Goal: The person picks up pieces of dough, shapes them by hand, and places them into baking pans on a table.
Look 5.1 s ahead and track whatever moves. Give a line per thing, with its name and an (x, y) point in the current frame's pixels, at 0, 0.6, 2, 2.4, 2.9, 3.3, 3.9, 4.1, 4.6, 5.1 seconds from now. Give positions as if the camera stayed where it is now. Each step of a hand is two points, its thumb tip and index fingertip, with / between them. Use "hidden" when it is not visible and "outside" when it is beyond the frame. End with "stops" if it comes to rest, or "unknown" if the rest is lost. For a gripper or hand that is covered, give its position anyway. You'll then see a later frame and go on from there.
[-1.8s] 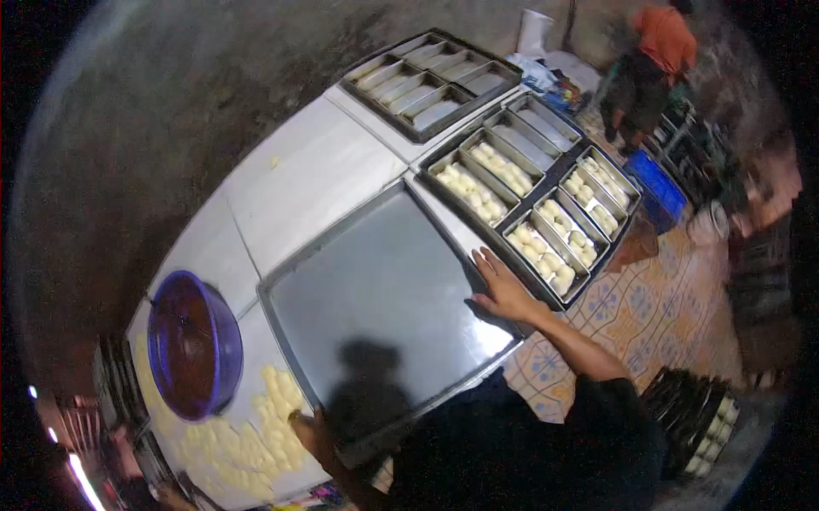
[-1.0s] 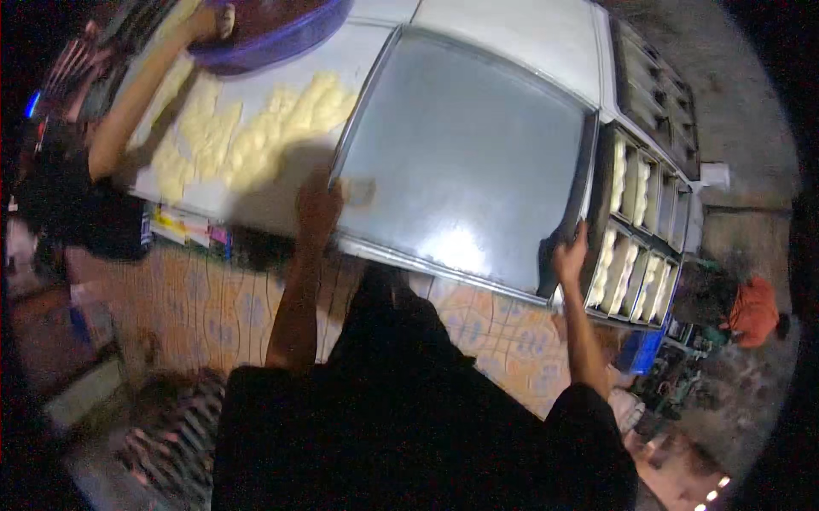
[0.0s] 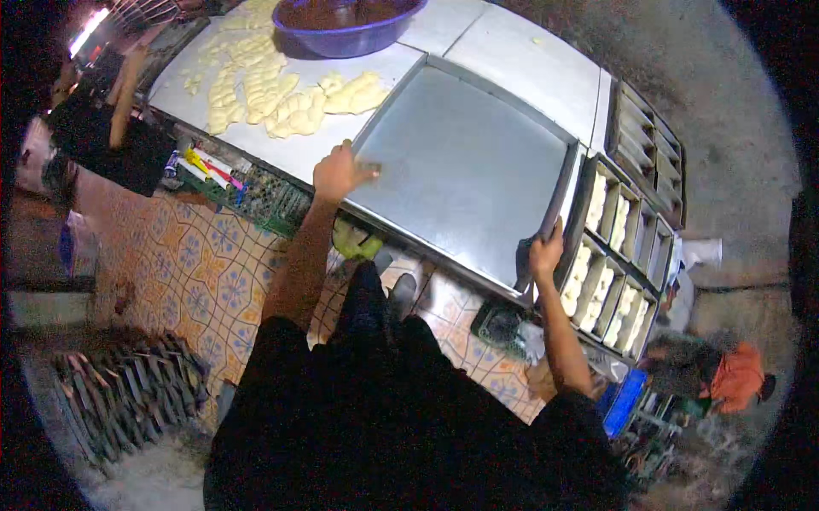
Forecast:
large metal baking tray: (463, 172) (480, 185) (258, 381) (258, 446) (242, 445) (243, 430) (241, 423) stops
left hand: (377, 171)/(346, 148) (373, 166)/(342, 145) (272, 404)/(260, 393) (299, 473)/(298, 470) (280, 480)/(280, 477) (282, 442)/(283, 437) (289, 432)/(293, 431) (269, 419)/(273, 418) (277, 381)/(279, 385) (308, 285)/(309, 300)
right hand: (541, 236)/(562, 213) (534, 240)/(555, 220) (383, 291)/(381, 270) (255, 369)/(252, 361) (238, 389)/(235, 388) (255, 389)/(249, 384) (327, 384)/(328, 378) (357, 403)/(354, 396) (423, 353)/(419, 351) (404, 170)/(402, 166)

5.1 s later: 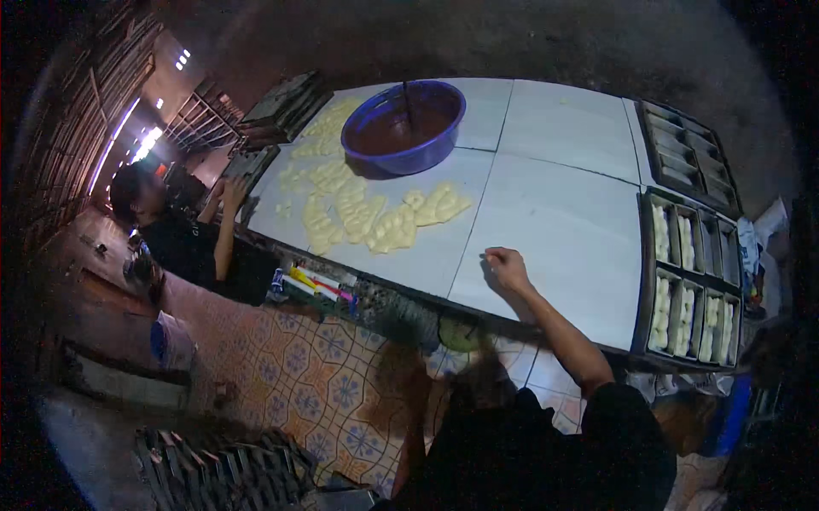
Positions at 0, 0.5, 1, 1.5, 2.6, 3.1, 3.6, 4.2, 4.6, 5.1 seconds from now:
small dough piece: hidden (460, 208) (487, 261) (515, 244) (443, 145) (498, 230) (503, 261) (498, 247) stops
small dough piece: hidden hidden hidden hidden hidden hidden hidden hidden (450, 181) (509, 190)
left hand: (425, 362)/(427, 376) (421, 281)/(426, 289) (470, 238)/(493, 235) (510, 235)/(512, 230) (434, 118)/(439, 148) (495, 228)/(496, 218) (501, 250)/(496, 241) (420, 243)/(420, 239) (443, 233)/(430, 220) (484, 200)/(506, 204)
right hand: (489, 253)/(487, 249) (454, 205)/(459, 201) (492, 263)/(481, 240) (518, 227)/(517, 216) (496, 198)/(507, 193) (501, 230)/(497, 217) (507, 234)/(505, 230) (486, 224)/(484, 218) (451, 180)/(453, 179) (523, 192)/(525, 175)

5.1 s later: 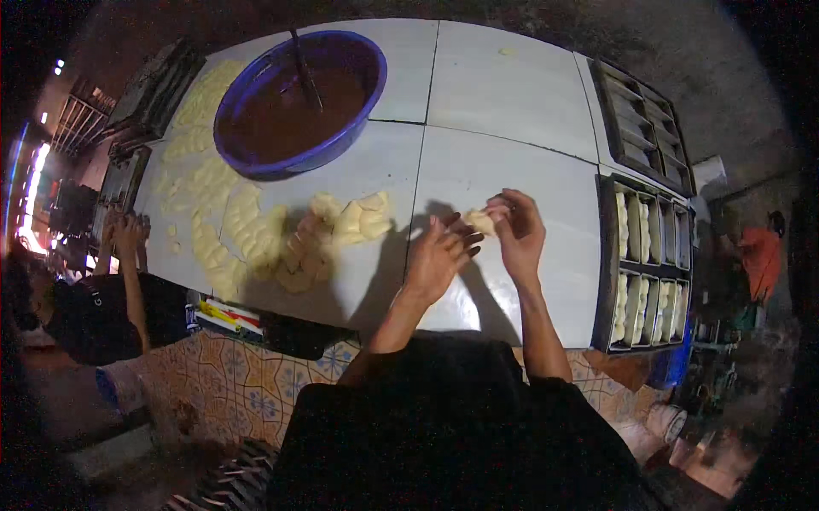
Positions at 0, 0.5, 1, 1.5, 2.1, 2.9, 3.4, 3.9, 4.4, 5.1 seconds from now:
small dough piece: (481, 222) (457, 243) (431, 227) (336, 135) (454, 226) (460, 313) (451, 250) stops
small dough piece: hidden hidden hidden hidden hidden hidden hidden (366, 185) (466, 237) (454, 269)
left hand: (436, 218)/(462, 216) (446, 251)/(432, 222) (386, 222)/(423, 218) (342, 95)/(349, 133) (417, 209)/(438, 208) (452, 298)/(441, 263) (389, 280)/(391, 274) (371, 256)/(373, 252) (448, 242)/(455, 229) (443, 271)/(451, 266)
right hand: (494, 213)/(496, 190) (458, 243)/(459, 219) (421, 245)/(416, 205) (446, 222)/(454, 183) (457, 241)/(461, 220) (452, 299)/(437, 277) (461, 255)/(448, 234) (366, 188)/(358, 176) (495, 224)/(499, 194) (446, 280)/(432, 256)

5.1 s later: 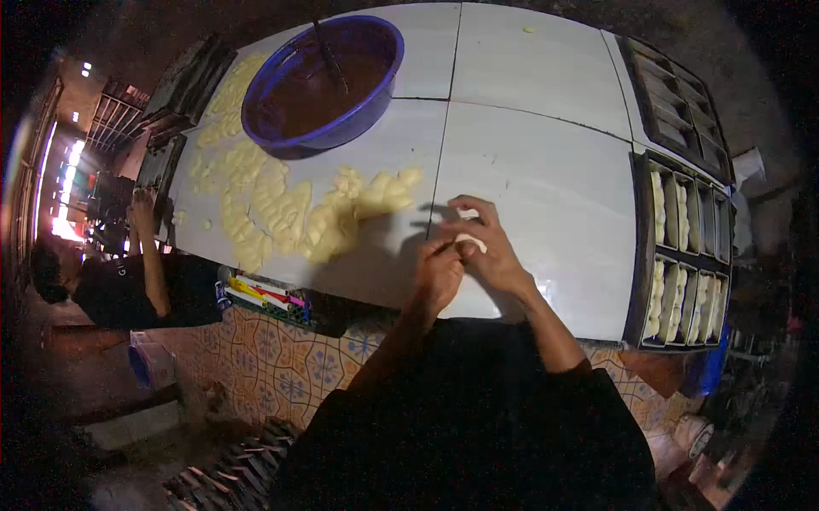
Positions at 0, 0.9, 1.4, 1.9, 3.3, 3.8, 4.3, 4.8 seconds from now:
small dough piece: (471, 240) (366, 90) (457, 212) (485, 262) (497, 237) hidden hidden hidden
small dough piece: hidden hidden hidden hidden (552, 181) (503, 239) (481, 229) (350, 118)
left hand: (460, 242)/(468, 237) (359, 68)/(359, 94) (461, 222)/(460, 207) (484, 250)/(486, 253) (446, 233)/(453, 225) (482, 238)/(477, 206) (425, 212)/(473, 209) (359, 75)/(360, 96)
right hand: (458, 248)/(447, 224) (474, 191)/(483, 168) (477, 234)/(471, 218) (489, 257)/(483, 246) (543, 185)/(563, 152) (500, 246)/(505, 222) (459, 244)/(467, 193) (476, 212)/(484, 167)

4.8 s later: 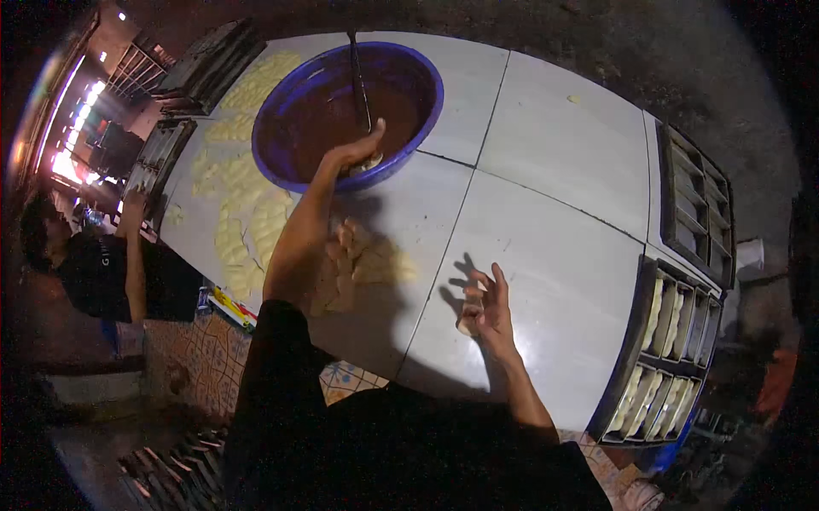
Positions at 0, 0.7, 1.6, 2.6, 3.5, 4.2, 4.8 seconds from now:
small dough piece: (367, 162) (455, 299) (489, 339) (490, 311) (685, 338) hidden hidden
wedge-shaped dough lump: hidden hidden hidden hidden hidden (376, 261) (414, 261)
left hand: (387, 119)/(383, 137) (447, 300)/(452, 285) (461, 340)/(463, 328) (427, 322)/(428, 305) (438, 315)/(426, 296) (389, 330)/(375, 310) (450, 299)/(440, 267)
right hand: (478, 317)/(496, 261) (461, 324)/(465, 301) (489, 345)/(491, 319) (483, 319)/(481, 302) (700, 336)/(706, 330) (425, 262)/(422, 244) (583, 297)/(597, 289)

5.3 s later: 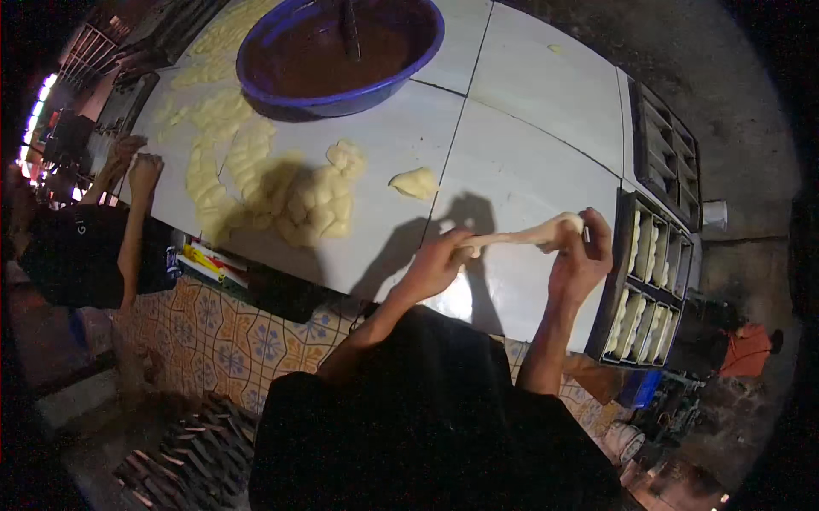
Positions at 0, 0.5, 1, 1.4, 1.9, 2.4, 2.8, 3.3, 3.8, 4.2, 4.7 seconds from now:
small dough piece: (471, 247) (430, 272) (399, 240) (444, 221) (476, 156) (372, 86) (442, 185) (463, 248) (466, 275) (473, 247) hidden
small dough piece: hidden (442, 237) (498, 226) (504, 227) (504, 227) (504, 227) (504, 227) (504, 227) (504, 227) (500, 228) (460, 227)
small dough piece: (563, 230) (530, 212) stops
left hand: (466, 247)/(467, 233) (425, 239)/(446, 220) (374, 213)/(417, 203) (438, 225)/(431, 210) (359, 134)/(460, 134) (380, 33)/(386, 83) (422, 158)/(443, 166) (467, 236)/(466, 241) (463, 261)/(459, 239) (437, 243)/(433, 229) (455, 224)/(455, 217)
right hand: (568, 226)/(585, 211) (451, 251)/(449, 226) (494, 247)/(499, 223) (443, 219)/(440, 208) (489, 188)/(480, 151) (466, 180)/(469, 156) (461, 187)/(455, 181) (468, 241)/(465, 232) (470, 266)/(461, 243) (499, 235)/(496, 224) (468, 220)/(464, 203)

